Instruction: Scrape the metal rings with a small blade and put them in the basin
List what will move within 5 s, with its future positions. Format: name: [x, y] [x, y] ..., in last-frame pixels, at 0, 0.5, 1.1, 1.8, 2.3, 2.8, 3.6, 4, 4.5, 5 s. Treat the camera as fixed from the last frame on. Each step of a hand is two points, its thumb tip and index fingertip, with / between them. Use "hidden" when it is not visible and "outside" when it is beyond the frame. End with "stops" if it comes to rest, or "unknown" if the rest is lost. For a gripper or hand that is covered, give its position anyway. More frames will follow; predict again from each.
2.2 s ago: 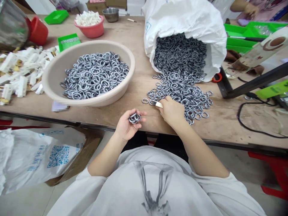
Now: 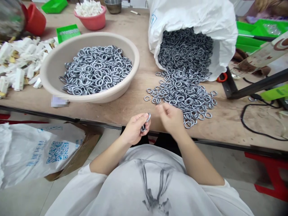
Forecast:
small blade with white handle: [150, 105] [145, 101] [158, 111] [163, 110] [153, 122] [164, 109] [166, 116] [167, 119] [159, 121] [156, 123]
bunch of metal rings: [145, 122] [134, 120] [147, 122] [146, 123] [146, 122] [107, 79] hidden hidden hidden hidden
bunch of metal rings: hidden hidden hidden hidden hidden hidden [150, 92] [160, 117] [153, 117] [154, 119]
left hand: [151, 113]/[147, 122] [139, 110]/[141, 112] [151, 109]/[152, 118] [150, 112]/[148, 121] [150, 111]/[146, 120] [121, 69]/[123, 74] [149, 93]/[149, 95] [166, 119]/[161, 121] [157, 112]/[152, 122] [158, 116]/[152, 124]
right hand: [156, 107]/[160, 118] [147, 100]/[148, 100] [149, 111]/[149, 116] [156, 113]/[155, 117] [148, 124]/[157, 130] [165, 110]/[168, 122] [179, 111]/[172, 119] [158, 123]/[155, 115] [158, 122]/[155, 124] [154, 124]/[158, 130]

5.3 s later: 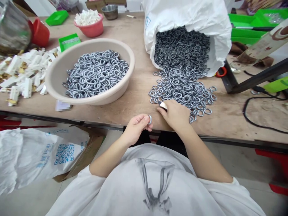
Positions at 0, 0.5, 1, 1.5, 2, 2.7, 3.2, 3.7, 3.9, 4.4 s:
small blade with white handle: [163, 105] [159, 111] [161, 111] [156, 110] [156, 98] [163, 107] [159, 110] [154, 119] [154, 119] [164, 105]
bunch of metal rings: [149, 119] [148, 115] [148, 120] [150, 126] [138, 120] [154, 119] [150, 120] [149, 117] [149, 118] [144, 121]
left hand: [152, 118]/[151, 126] [149, 112]/[149, 118] [148, 113]/[147, 123] [150, 118]/[149, 129] [143, 111]/[144, 112] [155, 113]/[153, 122] [154, 113]/[150, 123] [151, 110]/[149, 119] [152, 111]/[148, 121] [149, 113]/[148, 121]
right hand: [159, 106]/[163, 107] [149, 112]/[153, 118] [152, 114]/[151, 117] [153, 111]/[160, 121] [157, 100]/[157, 100] [154, 108]/[156, 112] [156, 113]/[155, 113] [152, 121]/[157, 127] [151, 120]/[158, 127] [159, 104]/[163, 106]

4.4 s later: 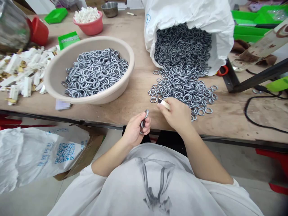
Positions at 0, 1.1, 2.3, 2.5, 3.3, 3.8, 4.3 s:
small blade with white handle: [164, 104] [161, 96] [155, 108] [148, 116] [147, 117] [151, 108] [154, 100]
bunch of metal rings: [144, 121] [136, 121] [147, 118] [144, 118] [141, 118] [144, 121] [133, 118]
left hand: [149, 113]/[148, 121] [144, 106]/[144, 111] [150, 112]/[146, 123] [147, 110]/[143, 120] [144, 110]/[140, 118] [146, 113]/[142, 124] [137, 106]/[141, 110]
right hand: [159, 104]/[163, 105] [153, 97]/[153, 100] [153, 110]/[159, 119] [146, 118]/[155, 125] [142, 120]/[152, 124] [150, 104]/[155, 111] [148, 102]/[148, 105]

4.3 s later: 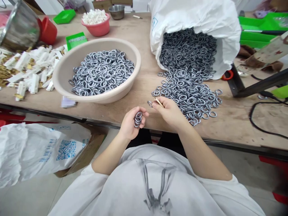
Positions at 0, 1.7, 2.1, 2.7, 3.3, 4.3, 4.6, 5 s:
small blade with white handle: [159, 102] [155, 93] [157, 107] [148, 116] [148, 96] [148, 116] [148, 116] [158, 98]
bunch of metal rings: [138, 119] [139, 119] [141, 119] [144, 118] [141, 120] [144, 117] [144, 118] [142, 122]
right hand: [152, 103]/[152, 106] [156, 95]/[157, 92] [148, 106]/[150, 112] [146, 119]/[152, 124] [146, 98]/[149, 98] [148, 117]/[153, 124] [147, 118]/[155, 125] [156, 99]/[159, 106]

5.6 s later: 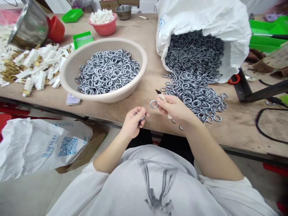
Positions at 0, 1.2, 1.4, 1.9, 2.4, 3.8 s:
small blade with white handle: [162, 97] [165, 112] [165, 112] [160, 120] [160, 88] [165, 113]
bunch of metal rings: [140, 120] [153, 118] [152, 120] [152, 120] [145, 119] [149, 118]
left hand: [147, 108]/[144, 113] [157, 111]/[155, 119] [158, 113]/[156, 121] [158, 114]/[151, 121] [152, 112]/[152, 113] [158, 113]/[152, 118]
right hand: [153, 98]/[155, 107] [156, 114]/[151, 111] [156, 112]/[153, 112] [156, 121]/[164, 129] [160, 92]/[164, 90] [160, 114]/[160, 118]

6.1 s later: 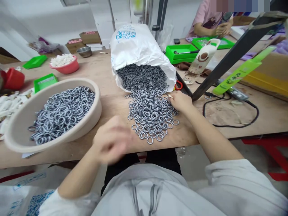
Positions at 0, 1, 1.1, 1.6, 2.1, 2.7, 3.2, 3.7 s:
small blade with white handle: [170, 97] hidden hidden [156, 93] [145, 120] [125, 142] [120, 149] [125, 121]
single metal ring: hidden hidden hidden hidden [120, 119] [119, 142] [114, 145] [108, 151]
right hand: [169, 97]/[169, 98] [155, 95]/[154, 97] [153, 97]/[151, 97] [154, 95]/[151, 93] [139, 124]/[138, 119] [117, 145]/[119, 138] [114, 154]/[126, 155] [120, 125]/[126, 125]

